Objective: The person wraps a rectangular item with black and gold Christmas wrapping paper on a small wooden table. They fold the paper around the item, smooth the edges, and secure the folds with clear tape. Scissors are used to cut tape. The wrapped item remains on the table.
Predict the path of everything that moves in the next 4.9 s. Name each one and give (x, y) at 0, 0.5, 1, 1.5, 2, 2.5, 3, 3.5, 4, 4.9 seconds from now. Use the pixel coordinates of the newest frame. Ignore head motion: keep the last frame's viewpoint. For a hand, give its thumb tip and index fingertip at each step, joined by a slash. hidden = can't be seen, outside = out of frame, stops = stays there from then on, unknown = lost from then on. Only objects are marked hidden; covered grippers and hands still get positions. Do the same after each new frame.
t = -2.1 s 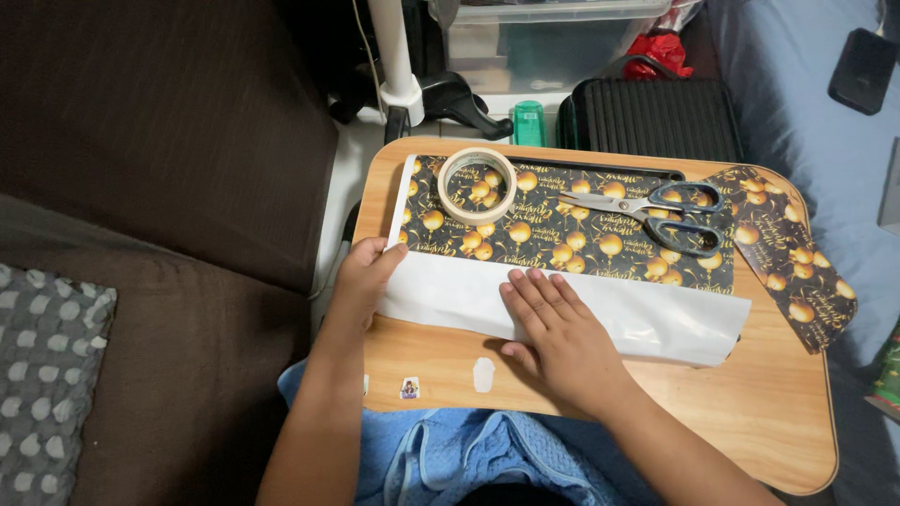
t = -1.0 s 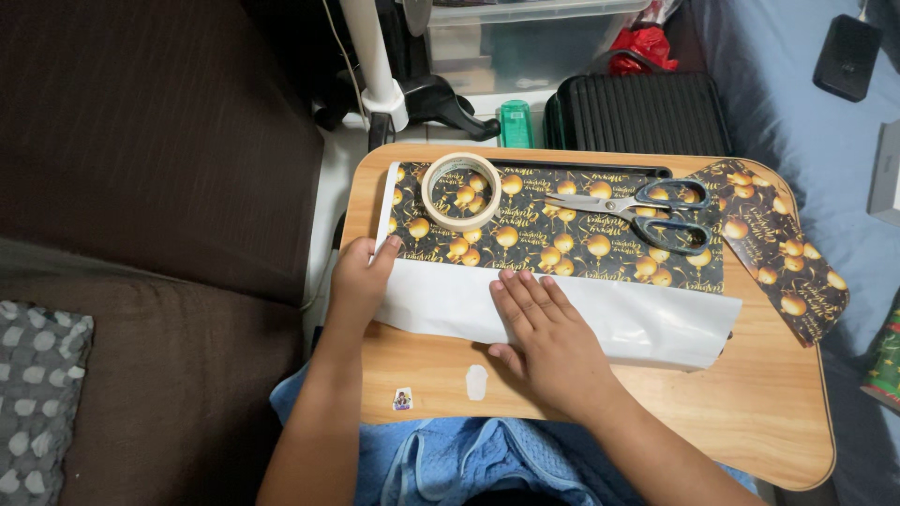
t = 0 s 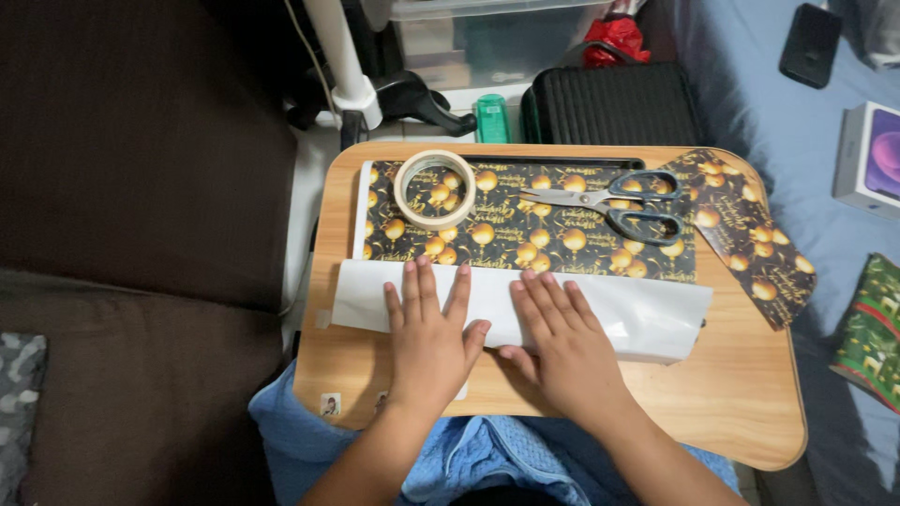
large black and gold wrapping paper sheet: (523, 261) (519, 263) (514, 258) (516, 261) (509, 263) (520, 274) (514, 278) (515, 276) (518, 264) (518, 260)
left hand: (487, 322)/(463, 266) (522, 329)/(490, 269) (556, 329)/(547, 272) (560, 331)/(552, 273) (555, 330)/(547, 276) (499, 319)/(485, 271) (407, 347)/(437, 298) (348, 238)/(338, 221) (360, 233)/(351, 220) (552, 347)/(536, 288)
right hand: (501, 349)/(520, 282) (536, 355)/(567, 291) (585, 332)/(618, 273) (717, 296)/(705, 278) (667, 273)/(664, 283) (532, 339)/(534, 311) (607, 364)/(594, 307) (698, 272)/(713, 260) (678, 258)/(682, 253) (569, 333)/(581, 290)

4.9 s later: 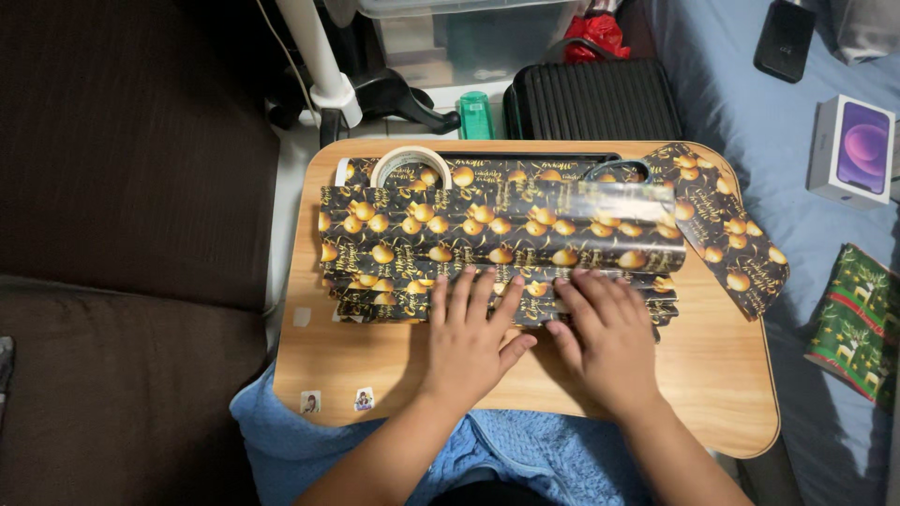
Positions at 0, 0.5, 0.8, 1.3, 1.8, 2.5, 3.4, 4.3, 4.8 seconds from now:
left hand: (535, 336)/(519, 278) (507, 340)/(487, 282) (469, 339)/(445, 284) (503, 337)/(462, 280) (483, 355)/(464, 317) (458, 305)/(436, 253) (459, 306)/(426, 252) (456, 308)/(442, 259) (499, 320)/(495, 269)
right hand: (552, 322)/(563, 280) (588, 331)/(608, 286) (590, 334)/(611, 288) (528, 255)/(528, 209) (506, 336)/(505, 311) (508, 344)/(523, 277) (574, 332)/(602, 263) (532, 323)/(543, 268) (514, 310)/(517, 264)

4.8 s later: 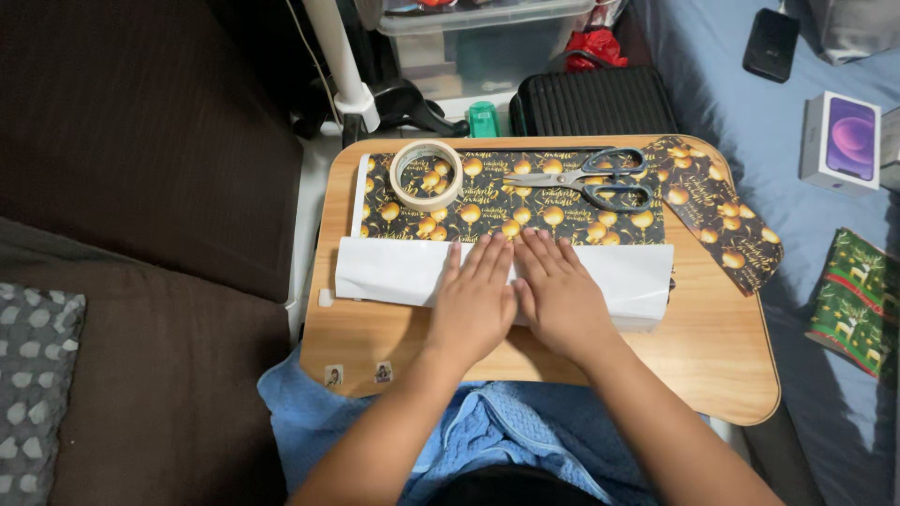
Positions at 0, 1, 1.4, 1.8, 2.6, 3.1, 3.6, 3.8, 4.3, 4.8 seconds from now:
large black and gold wrapping paper sheet: (506, 238) (498, 253) (515, 256) stops
roll of tape: (426, 174) (467, 188) (554, 251) (532, 250) (474, 232) (472, 228) (480, 234) stops
scissors with dark handles: (577, 179) (577, 179) (577, 179) (577, 179) (572, 187) (569, 186) (548, 193) (549, 193) (553, 192) (557, 197)
left hand: (507, 293)/(503, 246) (470, 215)/(468, 205) (549, 277)/(543, 259) (533, 251)/(525, 248) (473, 185)/(472, 186) (462, 174)/(466, 178) (473, 182)/(475, 190) stops
right hand: (520, 282)/(523, 240) (561, 288)/(569, 246) (561, 280)/(552, 267) (542, 286)/(538, 277) (600, 200)/(591, 171) (587, 221)/(590, 165) (556, 230)/(568, 167) (555, 230)/(569, 170) (559, 227)/(575, 169) (584, 212)/(579, 176)

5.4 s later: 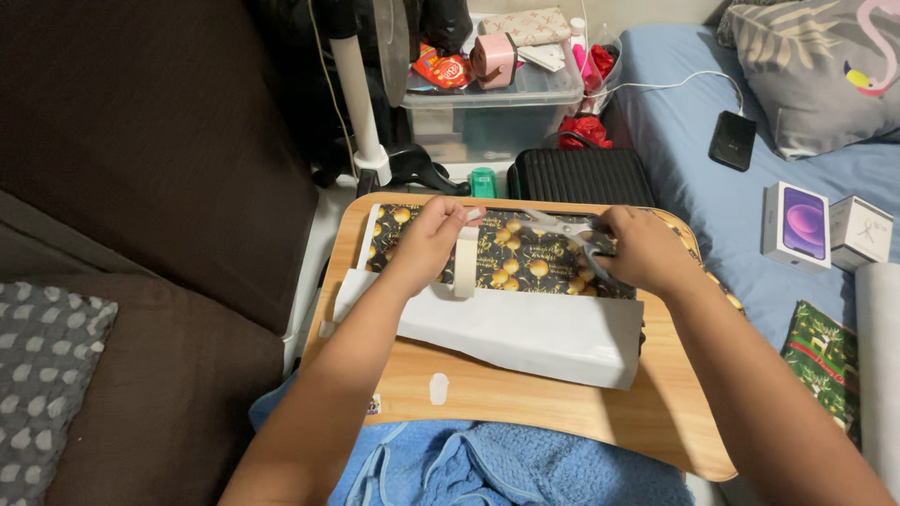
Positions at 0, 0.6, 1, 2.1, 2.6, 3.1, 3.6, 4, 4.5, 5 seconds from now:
large black and gold wrapping paper sheet: (498, 291) (498, 291) (498, 291) (493, 279) (492, 273) (490, 276) (493, 273) (493, 267) (497, 280) (492, 285)
roll of tape: (464, 264) (426, 206) (429, 216) stops
small cut piece of tape: (474, 214) (506, 211) (521, 281) (507, 279) (499, 284) stops
left hand: (465, 211)/(469, 215) (496, 207)/(477, 206) (515, 290)/(500, 263) (499, 332)/(491, 291) (501, 333)/(481, 286) (503, 329)/(484, 285) (512, 330)/(492, 281) (513, 334)/(486, 279) (476, 366)/(471, 302) (335, 309)/(360, 283)
right hand: (589, 258)/(602, 225) (587, 261)/(583, 232) (548, 268)/(536, 287) (514, 281)/(522, 283) (501, 284)/(511, 283) (493, 285)/(511, 287) (499, 287)/(519, 278) (489, 277)/(515, 267) (510, 309)/(525, 295) (646, 349)/(631, 317)

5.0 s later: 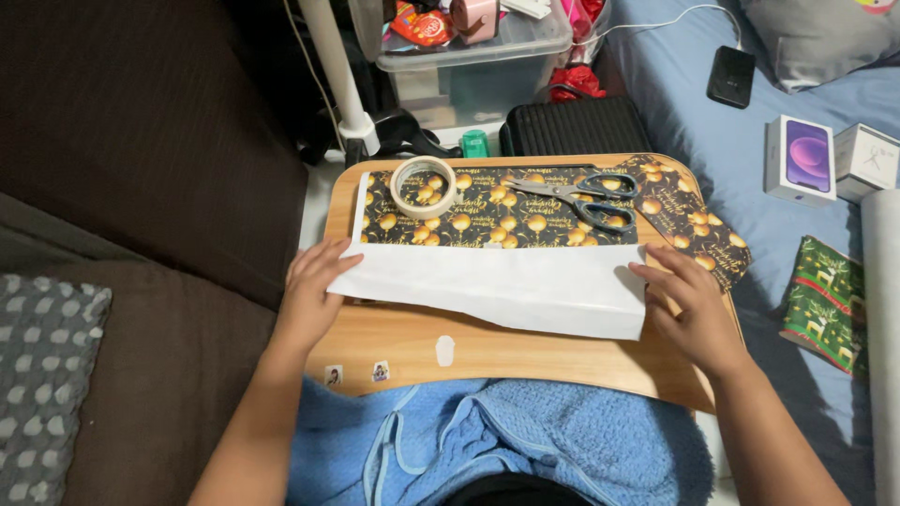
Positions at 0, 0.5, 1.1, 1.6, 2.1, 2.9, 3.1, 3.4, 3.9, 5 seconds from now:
large black and gold wrapping paper sheet: (492, 249) (490, 245) (497, 244) (498, 241) (497, 235) (498, 231) (502, 233) (499, 230) (504, 232) (498, 238)
roll of tape: (423, 187) (423, 187) (423, 187) (423, 187) (423, 187) (425, 183) (430, 158) (439, 169) stops
left hand: (337, 286)/(360, 258) (347, 252)/(352, 243) (362, 234)/(358, 238) (421, 246)/(410, 226) (477, 260)/(484, 218) (401, 179)/(388, 184) (406, 151)/(396, 154) (417, 154)/(404, 153) (486, 229)/(491, 210) (463, 260)/(472, 225)
right hand: (650, 300)/(634, 270) (647, 301)/(634, 276) (625, 229)/(646, 239) (548, 263)/(538, 228) (520, 259)/(504, 229) (522, 269)/(505, 238) (520, 269)/(503, 239) (520, 267)/(500, 238) (533, 261)/(518, 228) (647, 205)/(645, 204)

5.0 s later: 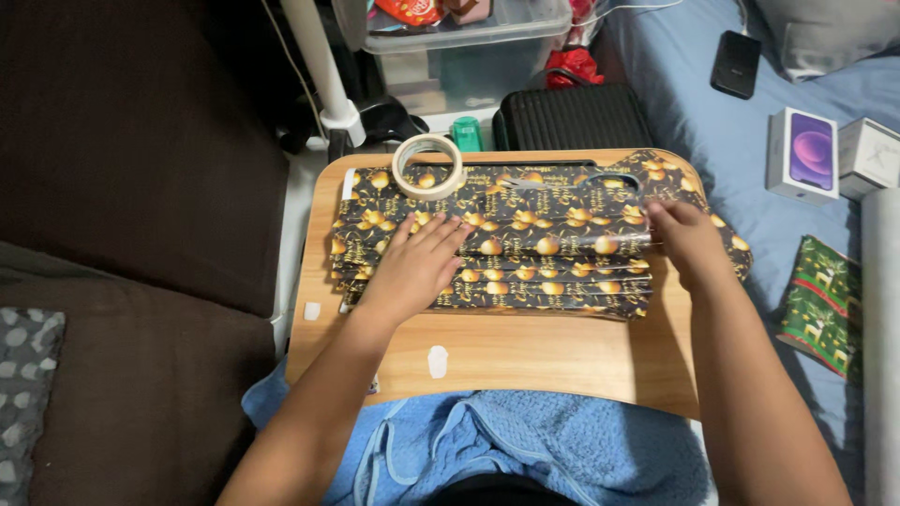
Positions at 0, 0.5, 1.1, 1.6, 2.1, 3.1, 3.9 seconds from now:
scissors with dark handles: (579, 186) (629, 193) (714, 347) (610, 342) (609, 345) (584, 329) (584, 329)
left hand: (456, 264)/(465, 226) (569, 280)/(578, 238) (594, 266)/(602, 235) (567, 294)/(580, 254) (540, 288)/(546, 246) (440, 253)/(445, 228) (457, 254)/(469, 219)
right hand: (648, 205)/(646, 202) (675, 202)/(669, 206) (792, 346)/(770, 343) (660, 315)/(669, 312) (666, 316)/(675, 301) (550, 270)/(518, 232) (535, 260)/(509, 231)

